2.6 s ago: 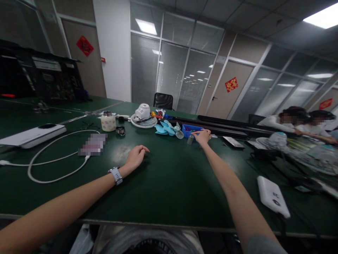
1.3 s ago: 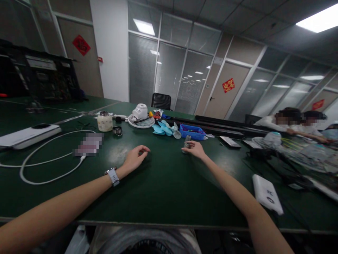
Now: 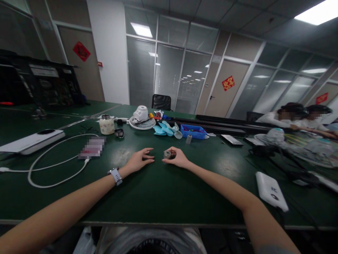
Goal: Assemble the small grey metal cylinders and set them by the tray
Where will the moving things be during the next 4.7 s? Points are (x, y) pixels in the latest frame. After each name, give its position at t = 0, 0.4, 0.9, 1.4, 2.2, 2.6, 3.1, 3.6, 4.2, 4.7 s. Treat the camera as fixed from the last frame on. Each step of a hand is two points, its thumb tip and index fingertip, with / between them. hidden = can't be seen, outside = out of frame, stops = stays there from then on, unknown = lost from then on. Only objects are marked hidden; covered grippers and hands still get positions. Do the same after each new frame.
small grey metal cylinder: (189, 140) (189, 140) (189, 140) (189, 140) (189, 140) (189, 140) (189, 140) (189, 140) (164, 156) (165, 159)
small grey metal cylinder: (167, 153) (201, 141) (199, 141) stops
left hand: (154, 161)/(154, 149) (153, 161)/(154, 150) (153, 158)/(153, 150) (142, 151)/(147, 151) (144, 152)/(148, 153) (144, 152)/(148, 153) (145, 152)/(148, 153) (145, 153)/(149, 154) (156, 157)/(160, 153) (163, 161)/(165, 154)
right hand: (164, 161)/(166, 153) (196, 142)/(199, 139) (195, 142)/(200, 137) (148, 162)/(149, 158) (202, 138)/(199, 134) (201, 136)/(198, 132) (200, 136)/(199, 134) (186, 139)/(191, 139) (162, 161)/(162, 156) (163, 164)/(162, 155)

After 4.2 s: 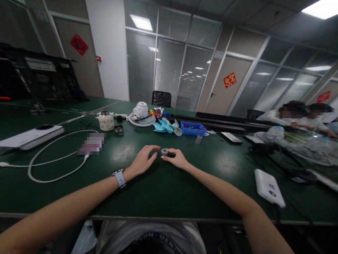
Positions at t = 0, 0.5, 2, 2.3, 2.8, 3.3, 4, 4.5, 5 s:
small grey metal cylinder: (164, 152) (165, 155) (175, 149) (191, 140) stops
left hand: (156, 153)/(160, 149) (163, 157)/(165, 151) (159, 156)/(159, 156) (155, 154)/(156, 155) (157, 156)/(156, 156) (151, 148)/(150, 148) (152, 150)/(151, 149) stops
right hand: (162, 158)/(162, 152) (163, 160)/(162, 152) (175, 145)/(175, 149) (189, 138)/(190, 139) (186, 140)/(193, 134) (155, 157)/(155, 155) (194, 134)/(194, 134) (197, 134)/(202, 132) (191, 140)/(195, 135)

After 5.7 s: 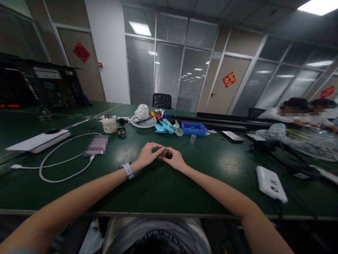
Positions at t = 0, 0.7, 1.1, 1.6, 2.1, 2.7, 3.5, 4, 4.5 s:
small grey metal cylinder: (164, 152) (164, 151) (165, 152) (164, 151) (181, 148) (204, 142) stops
left hand: (164, 149)/(164, 148) (152, 156)/(152, 156) (154, 157)/(153, 156) (153, 154)/(153, 146) (140, 151)/(142, 154) (141, 154)/(142, 157) stops
right hand: (160, 158)/(162, 150) (160, 158)/(163, 149) (160, 158)/(163, 150) (160, 158)/(163, 150) (178, 151)/(179, 146) (198, 141)/(207, 134) (160, 161)/(159, 150) (204, 143)/(206, 137) (201, 143)/(204, 136)

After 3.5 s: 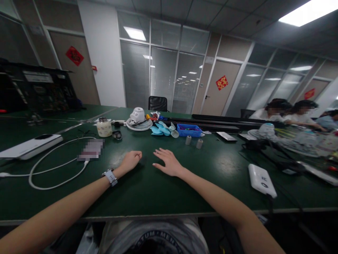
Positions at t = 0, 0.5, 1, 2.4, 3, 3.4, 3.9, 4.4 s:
right hand: (155, 163)/(154, 152) (199, 144)/(201, 138) (196, 144)/(199, 137) (199, 139)/(199, 137) stops

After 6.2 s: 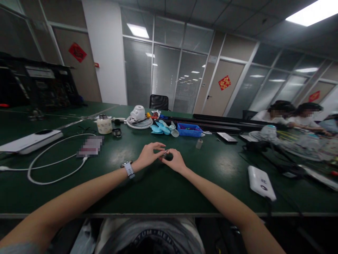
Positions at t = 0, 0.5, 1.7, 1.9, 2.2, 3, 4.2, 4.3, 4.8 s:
small grey metal cylinder: (164, 154) (164, 155) (188, 138) stops
small grey metal cylinder: (199, 144) (199, 144) (199, 144) (199, 144) (199, 144) hidden (198, 143) (198, 143) (159, 151)
left hand: (166, 152)/(166, 147) (151, 154)/(149, 148) (147, 151)/(148, 151) (146, 151)/(148, 151) (142, 150)/(145, 154) (141, 155)/(141, 160) (141, 156)/(143, 161) (141, 156)/(143, 161) (147, 151)/(151, 152)
right hand: (161, 159)/(166, 156) (160, 160)/(166, 156) (186, 137)/(188, 135) (187, 139)/(190, 137) (174, 141)/(180, 134) (184, 132)/(184, 132) (196, 144)/(199, 142) (194, 145)/(197, 144) (155, 156)/(157, 150)

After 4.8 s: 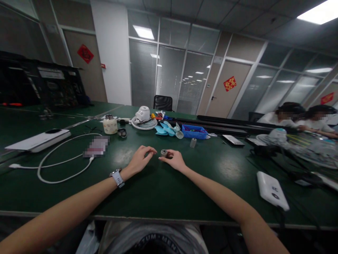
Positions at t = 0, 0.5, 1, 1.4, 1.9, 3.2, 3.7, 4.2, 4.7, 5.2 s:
small grey metal cylinder: (193, 143) (193, 143) (193, 143) (193, 143) (193, 143) (193, 143) (193, 143) (193, 143) (193, 143) (170, 153)
small grey metal cylinder: (164, 153) (166, 154) (166, 154) (172, 150) (180, 149) (204, 146) stops
left hand: (152, 153)/(156, 154) (166, 148)/(164, 146) (156, 159)/(155, 154) (156, 155)/(155, 156) (149, 152)/(152, 155) (150, 149)/(150, 157) (151, 150)/(150, 158) (151, 150)/(150, 158) (151, 151)/(150, 159) (155, 151)/(155, 155)
right hand: (160, 159)/(162, 152) (159, 159)/(164, 156) (163, 154)/(165, 153) (171, 146)/(169, 147) (178, 150)/(179, 145) (155, 159)/(156, 158) (206, 138)/(208, 138) (205, 139)/(207, 140) (192, 143)/(196, 142) (170, 155)/(174, 151)

